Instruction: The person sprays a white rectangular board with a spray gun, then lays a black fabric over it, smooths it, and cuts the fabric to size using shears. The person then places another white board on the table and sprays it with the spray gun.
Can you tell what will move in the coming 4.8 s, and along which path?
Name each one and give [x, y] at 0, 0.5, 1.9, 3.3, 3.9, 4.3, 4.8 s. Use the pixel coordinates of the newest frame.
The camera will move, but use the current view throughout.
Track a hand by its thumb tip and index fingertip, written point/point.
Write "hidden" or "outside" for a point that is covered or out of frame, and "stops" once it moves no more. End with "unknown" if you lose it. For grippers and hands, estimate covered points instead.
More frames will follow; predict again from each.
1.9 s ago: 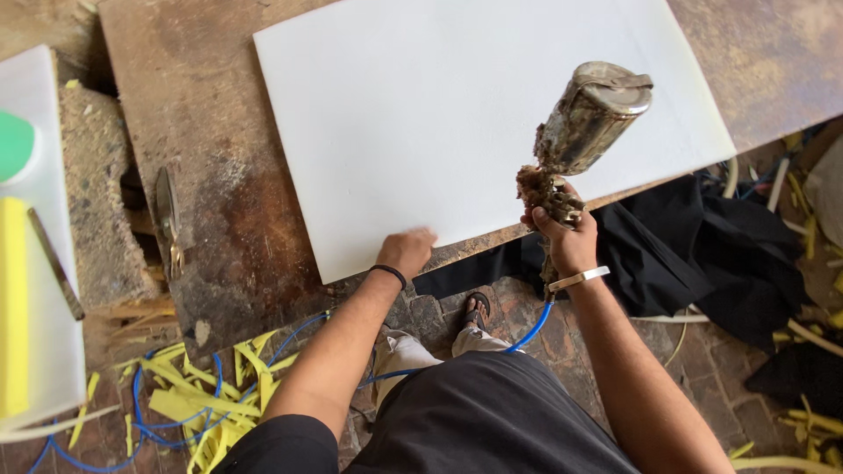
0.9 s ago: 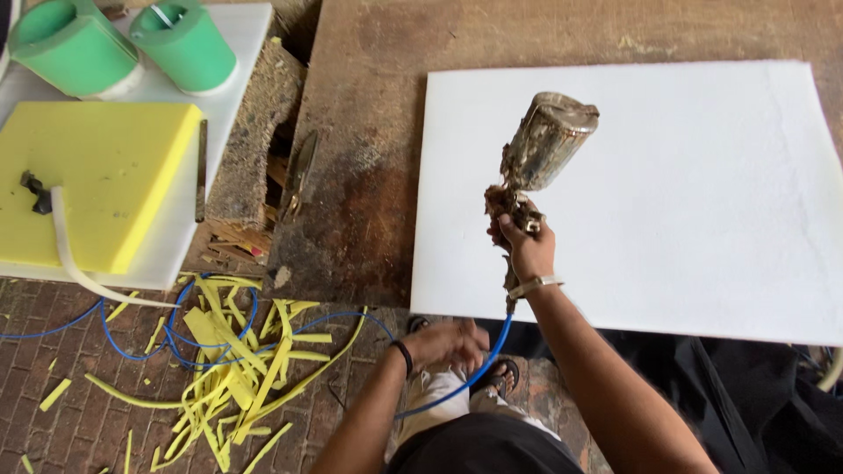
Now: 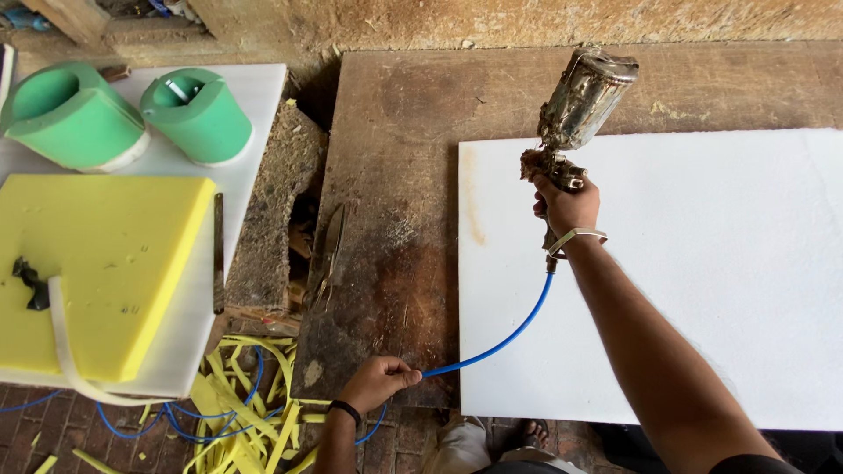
metal spray gun: [564, 145] [721, 134] outside [594, 374] [577, 324] [633, 291] [659, 328]
blue air hose: [503, 345] [607, 340] outside outside outside outside outside
left hand: [419, 377]/[412, 383] [477, 374]/[469, 390] [727, 376]/[708, 379] [436, 426]/[421, 415] [392, 449]/[382, 443] [402, 434]/[392, 429] [453, 425]/[441, 416]
right hand: [537, 177]/[542, 182] [686, 164]/[690, 168] outside [586, 412]/[593, 421] [560, 374]/[569, 340] [602, 340]/[615, 302] [641, 379]/[648, 348]

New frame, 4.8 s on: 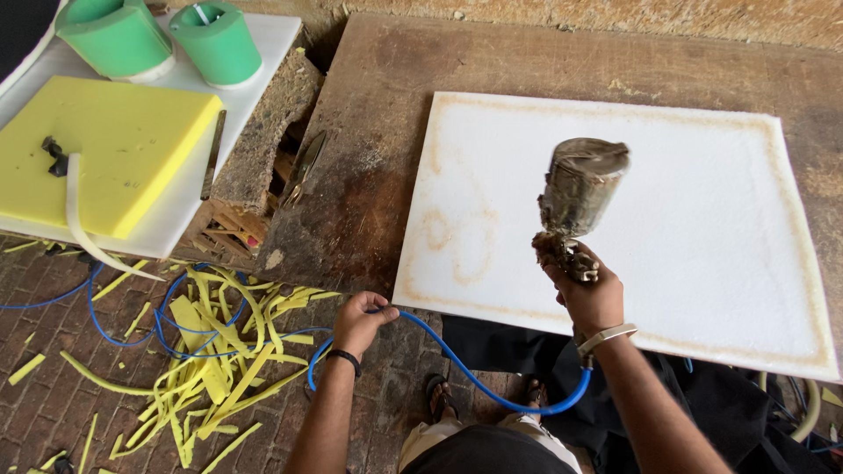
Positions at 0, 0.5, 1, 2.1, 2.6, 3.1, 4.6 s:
metal spray gun: [569, 232] [641, 170] [596, 278] [727, 277] [794, 205] [780, 285] outside
blue air hose: [490, 392] [521, 352] [520, 381] [579, 397] [627, 362] [652, 421] [708, 366]
left hand: [397, 313]/[389, 306] [409, 303]/[399, 302] [474, 316]/[461, 308] [524, 312]/[512, 303] [510, 307]/[498, 303] [559, 320]/[546, 311] [578, 313]/[563, 310]
right hand: [548, 271]/[562, 253] [605, 206]/[618, 184] [591, 316]/[594, 305] [699, 307]/[698, 299] [745, 232]/[765, 213] [755, 316]/[752, 320] outside

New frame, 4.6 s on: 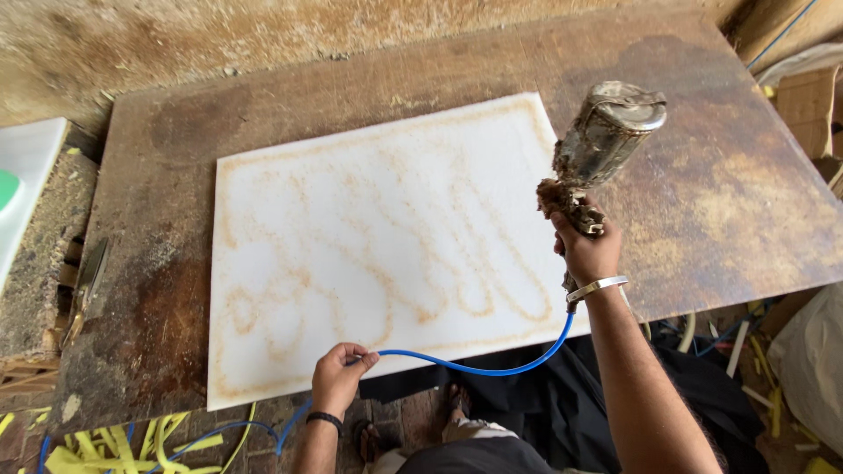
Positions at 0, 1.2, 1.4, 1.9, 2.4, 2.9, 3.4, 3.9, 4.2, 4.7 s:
metal spray gun: [582, 178] [621, 200] [625, 177] [525, 289] [360, 288] [219, 346] [178, 356] [139, 217] [87, 263] outside
blue air hose: [481, 371] [514, 384] [516, 369] [462, 447] outside outside outside [94, 405] [56, 444] outside
left hand: [377, 355]/[366, 355] [402, 352]/[392, 352] [403, 353]/[391, 353] [384, 380]/[371, 372] [229, 458]/[217, 457] outside [99, 471]/[94, 467] [32, 430]/[33, 432] outside outside
right hand: [555, 215]/[573, 189] [592, 236]/[598, 232] [594, 212]/[599, 210] [522, 324]/[525, 326] [370, 318]/[383, 295] [248, 368]/[265, 334] [225, 384]/[238, 381] [173, 246]/[186, 232] [129, 288]/[144, 273] outside/[34, 311]

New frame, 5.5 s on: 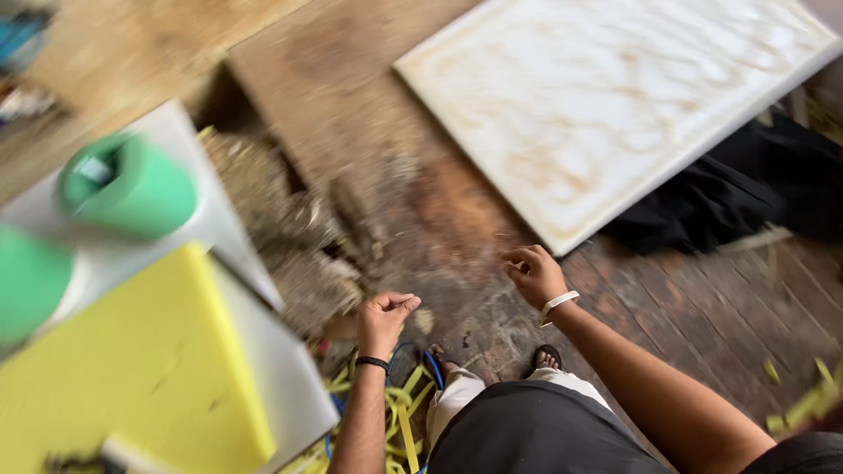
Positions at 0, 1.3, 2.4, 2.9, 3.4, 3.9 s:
black fabric sheet: [724, 191] [724, 191] [728, 120] [767, 115] [784, 121] [756, 156]
left hand: [415, 297]/[412, 298] [762, 138]/[750, 136] [737, 89]/[728, 87] outside outside outside
right hand: [506, 268]/[505, 256] outside outside outside/[838, 135] [796, 91]/[776, 107] outside

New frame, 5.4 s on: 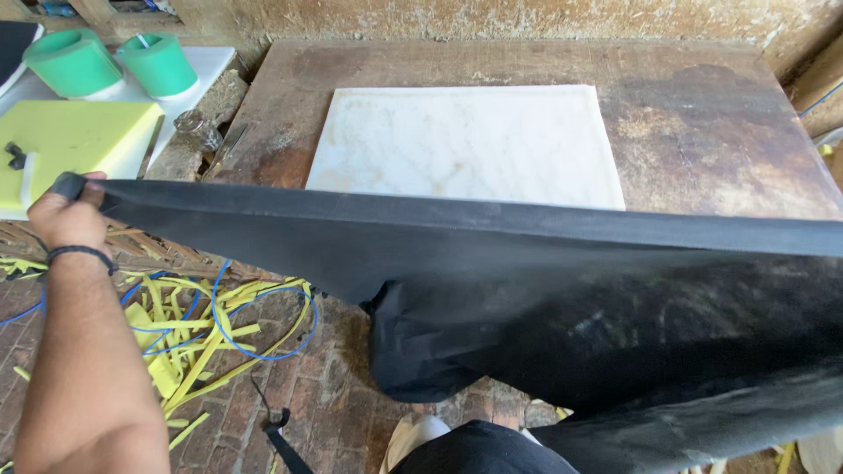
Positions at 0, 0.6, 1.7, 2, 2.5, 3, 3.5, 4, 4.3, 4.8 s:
black fabric sheet: [527, 283] [459, 125] [442, 138] [444, 143] [402, 145] [370, 159] [365, 149] [372, 160] [377, 159] [448, 184]
left hand: [102, 187]/[98, 175] [197, 37]/[179, 34] [282, 104]/[271, 102] [297, 107]/[290, 108] [298, 109]/[294, 115] [246, 235]/[244, 246] [232, 188]/[235, 196] [237, 210]/[232, 221] [252, 228]/[245, 234] [331, 200]/[316, 178]
right hand: [814, 200]/[790, 195] [693, 89]/[682, 89] [593, 76]/[604, 70] [444, 101]/[454, 81] [315, 111]/[318, 97] [320, 123]/[323, 108] [347, 131]/[357, 117] [357, 136]/[366, 123] [321, 169]/[321, 153] [377, 233]/[374, 226]

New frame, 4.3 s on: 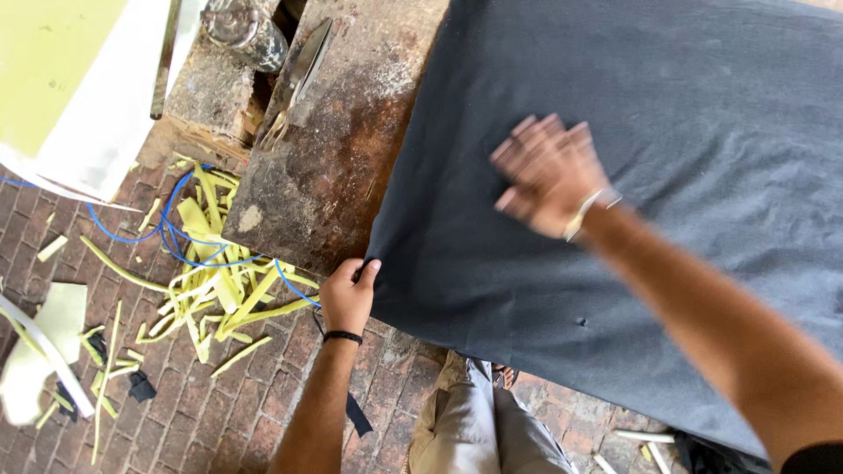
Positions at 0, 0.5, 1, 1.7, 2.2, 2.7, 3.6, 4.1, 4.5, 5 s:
black fabric sheet: [619, 211] [724, 279] outside outside outside outside outside outside outside outside
left hand: [377, 264]/[366, 266] [508, 253]/[490, 205] outside outside outside outside outside outside outside outside
right hand: [506, 200]/[506, 155] [598, 385]/[592, 361] outside outside outside outside outside outside outside outside

